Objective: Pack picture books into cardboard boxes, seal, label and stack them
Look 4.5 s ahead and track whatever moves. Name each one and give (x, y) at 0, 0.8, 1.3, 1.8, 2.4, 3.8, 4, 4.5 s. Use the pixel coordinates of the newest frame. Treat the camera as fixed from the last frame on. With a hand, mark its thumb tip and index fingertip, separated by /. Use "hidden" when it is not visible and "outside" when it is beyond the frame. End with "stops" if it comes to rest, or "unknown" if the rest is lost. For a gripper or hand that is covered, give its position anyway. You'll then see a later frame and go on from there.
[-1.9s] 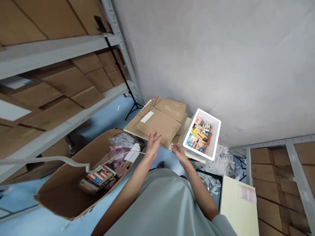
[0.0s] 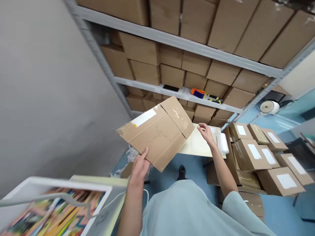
brown cardboard box with white labels: (158, 132) (189, 125) (188, 127) (193, 122) (194, 124) (195, 124) stops
left hand: (148, 148)/(147, 146) (176, 124)/(173, 121) (175, 120)/(174, 121) (177, 119)/(176, 121) (178, 127)/(177, 126) (184, 128)/(177, 121) (184, 127)/(182, 125) (184, 122)/(179, 120)
right hand: (197, 127)/(197, 125) (208, 133)/(208, 130) (208, 131)/(208, 132) (208, 129)/(208, 131) (207, 122)/(208, 120) (203, 127)/(202, 126) (201, 128)/(202, 128) (201, 124)/(203, 125)

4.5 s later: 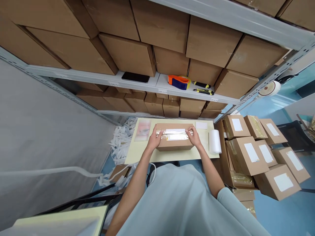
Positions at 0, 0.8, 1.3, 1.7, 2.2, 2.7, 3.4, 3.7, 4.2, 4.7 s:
brown cardboard box with white labels: (174, 136) (173, 137) (162, 140) stops
orange and blue tape dispenser: (179, 82) (179, 82) (173, 79) (175, 81) (178, 109) (180, 130) (186, 138) (189, 139) (192, 139) (192, 142)
left hand: (162, 130)/(158, 124) (165, 124)/(165, 116) (172, 82)/(170, 73) (167, 93)/(167, 87) (173, 124)/(173, 121) (164, 136)/(162, 125) (167, 150)/(174, 138) (167, 152)/(177, 139) (169, 138)/(176, 126) (173, 130)/(181, 130)
right hand: (187, 130)/(189, 131) (185, 125)/(186, 126) (176, 85)/(179, 78) (179, 88)/(178, 81) (175, 120)/(176, 113) (175, 144)/(173, 135) (188, 147)/(185, 145) (192, 145)/(187, 146) (195, 143)/(191, 144) (194, 144)/(191, 144)

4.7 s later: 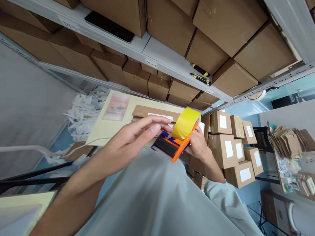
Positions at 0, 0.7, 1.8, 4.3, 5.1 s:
orange and blue tape dispenser: (179, 136) (175, 137) (172, 140) (156, 173) (160, 168)
left hand: (162, 123)/(171, 123) (172, 129)/(172, 131) (178, 126)/(178, 122) unknown
right hand: (181, 140)/(177, 138) (176, 141)/(174, 140) (174, 147)/(172, 145) (153, 190)/(157, 176) (160, 173)/(163, 168)

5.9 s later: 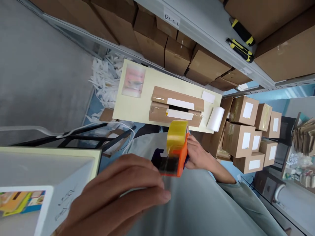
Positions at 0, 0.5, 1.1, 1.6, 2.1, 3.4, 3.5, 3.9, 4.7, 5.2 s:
orange and blue tape dispenser: (174, 149) (167, 123) (177, 109) (178, 106) (178, 108) (205, 114) (206, 114) (218, 76) (205, 5) (205, 5)
right hand: (177, 157)/(179, 156) (160, 135)/(175, 134) (168, 116)/(183, 117) (171, 111)/(184, 113) (171, 112)/(188, 113) (205, 117)/(206, 116) (205, 117)/(206, 117) (218, 85)/(222, 81) (204, 63)/(216, 46) (190, 104)/(201, 100)

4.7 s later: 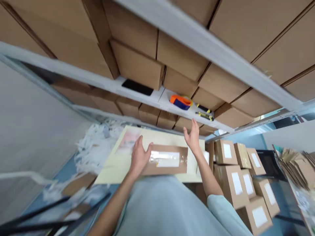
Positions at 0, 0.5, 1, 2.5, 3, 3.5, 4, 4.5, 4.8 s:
brown cardboard box with white labels: (164, 160) (169, 158) (170, 161) (166, 146) (162, 154) (165, 153) stops
left hand: (153, 142)/(145, 134) (161, 156)/(148, 150) unknown
right hand: (184, 128)/(190, 118) (179, 154)/(189, 149) (193, 154)/(185, 156) (182, 160)/(185, 151) (179, 149)/(179, 148) (184, 166)/(183, 165) (188, 160)/(185, 160) (214, 153)/(213, 155) (192, 149)/(191, 148)

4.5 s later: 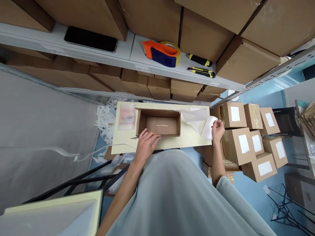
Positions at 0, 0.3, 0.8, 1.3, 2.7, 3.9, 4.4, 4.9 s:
pink picture book in foam wrap: (127, 118) (127, 118) (127, 118) (127, 118) hidden (158, 128) (150, 127) (154, 126)
left hand: (160, 137)/(162, 138) (161, 136)/(163, 137) (161, 135)/(162, 135) (130, 128)/(129, 127) unknown
right hand: (215, 119)/(215, 121) (188, 117)/(188, 116) (204, 122)/(209, 122) (178, 121)/(178, 124) (165, 138)/(171, 138) (168, 126)/(166, 126) (178, 128)/(179, 125) (165, 138)/(167, 133)

